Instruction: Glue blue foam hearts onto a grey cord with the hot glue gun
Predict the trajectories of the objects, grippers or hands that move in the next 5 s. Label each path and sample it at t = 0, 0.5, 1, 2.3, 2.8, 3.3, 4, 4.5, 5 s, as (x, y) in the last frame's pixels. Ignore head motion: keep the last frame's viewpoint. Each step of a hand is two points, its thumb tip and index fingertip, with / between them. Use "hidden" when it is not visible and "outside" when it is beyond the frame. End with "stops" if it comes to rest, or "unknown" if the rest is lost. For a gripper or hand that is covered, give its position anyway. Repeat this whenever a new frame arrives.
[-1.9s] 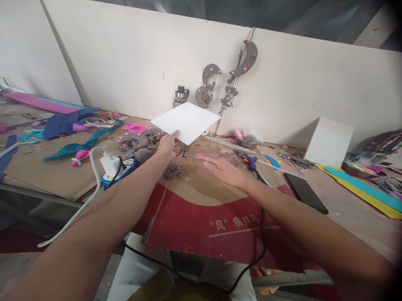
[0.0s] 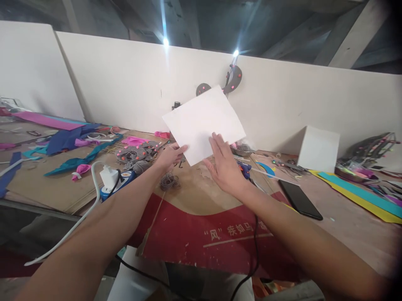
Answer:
white rectangular board: (204, 125) (218, 130) (225, 139) (192, 129) (202, 144) (211, 157) (216, 169) stops
blue hot glue gun: (244, 168) (244, 168) (244, 168) (244, 168) (241, 166) (258, 145) (225, 154) stops
left hand: (189, 146)/(188, 149) (193, 151)/(187, 150) (195, 154)/(193, 153) (184, 141)/(180, 146) unknown
right hand: (204, 160)/(206, 139) (195, 173)/(198, 148) (214, 156)/(225, 132) (189, 197)/(180, 198) (239, 171)/(247, 169) (258, 154)/(262, 150) (231, 162)/(228, 154) (230, 164)/(230, 159) (229, 163)/(228, 156)

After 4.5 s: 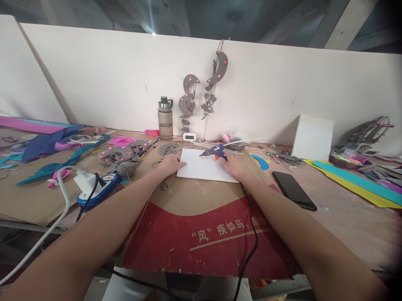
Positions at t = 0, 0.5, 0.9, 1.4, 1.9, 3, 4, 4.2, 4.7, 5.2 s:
right hand: (222, 160)/(222, 154) (222, 158)/(220, 151) (224, 155)/(221, 152) (225, 152)/(221, 155) (216, 151)/(214, 149) (215, 155)/(216, 148) (216, 153)/(214, 150) (216, 153)/(215, 150) (219, 147)/(217, 150) (212, 159)/(214, 160)

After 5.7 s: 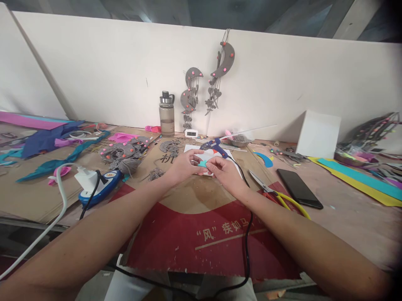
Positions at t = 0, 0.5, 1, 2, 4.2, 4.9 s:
small turquoise foam piece: (203, 163) (208, 166) (206, 168) (252, 163) stops
steel bowl of craft supplies: (239, 140) (239, 140) (239, 140) (239, 140) (276, 174) (204, 163)
crumpled clear plastic bag: (242, 134) (242, 134) (242, 134) (242, 134) (279, 158) (205, 144)
bright pink packet: (229, 134) (229, 134) (229, 134) (229, 134) (264, 172) (187, 162)
left hand: (209, 172)/(205, 154) (208, 163)/(205, 168) (207, 165)/(202, 171) (206, 163)/(203, 169) (199, 153)/(198, 159) (185, 138)/(200, 149)
right hand: (207, 164)/(207, 169) (211, 163)/(212, 171) (210, 167)/(211, 173) (256, 160)/(256, 164) (297, 177)/(300, 181) (221, 165)/(221, 166)

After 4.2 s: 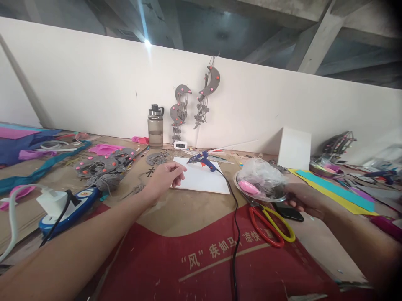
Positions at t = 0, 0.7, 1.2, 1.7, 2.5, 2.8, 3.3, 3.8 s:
steel bowl of craft supplies: (261, 188) (190, 179) (192, 182) (198, 191) (200, 196) (200, 194) (199, 191) (199, 190)
crumpled clear plastic bag: (261, 173) (191, 161) (194, 162) (202, 167) (205, 175) (201, 180) (201, 178) (198, 180)
bright pink packet: (249, 187) (173, 178) (173, 180) (183, 183) (186, 193) stops
left hand: (186, 168)/(185, 174) (173, 153)/(187, 163) (176, 158)/(187, 163) (178, 161)/(191, 168) (183, 165)/(193, 169) stops
right hand: (279, 191)/(282, 195) (209, 180)/(208, 181) (210, 192)/(203, 187) (198, 192)/(198, 194) (202, 188)/(212, 157) (209, 188)/(198, 176) (220, 184)/(209, 183) (189, 211)/(197, 181)

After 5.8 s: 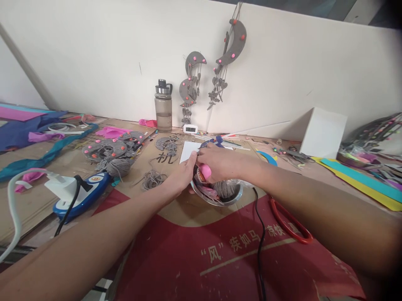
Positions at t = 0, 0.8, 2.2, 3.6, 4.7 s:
bright pink packet: (205, 172) (219, 166) (222, 166) stops
blue foam hearts: hidden hidden (196, 157) (181, 222) (178, 225)
left hand: (198, 152)/(206, 165) (195, 165)/(198, 165) (199, 156)/(198, 156) (183, 227)/(195, 217) (202, 176)/(198, 176)
right hand: (206, 176)/(199, 171) (219, 169)/(216, 166) stops

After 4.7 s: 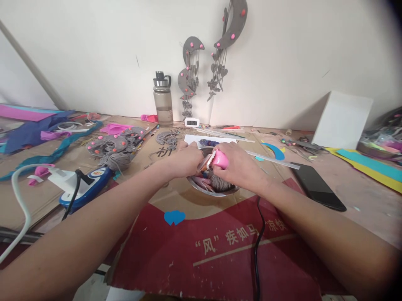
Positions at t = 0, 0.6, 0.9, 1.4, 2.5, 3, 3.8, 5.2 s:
blue foam heart: hidden hidden hidden (199, 162) (193, 156) (184, 184) (180, 198) (178, 204)
left hand: (201, 170)/(196, 170) (203, 175)/(198, 172) (205, 173)/(200, 170) (200, 159)/(200, 157) (197, 153)/(200, 150) (187, 181)/(191, 178) (181, 196)/(187, 188) (186, 203)/(187, 208)

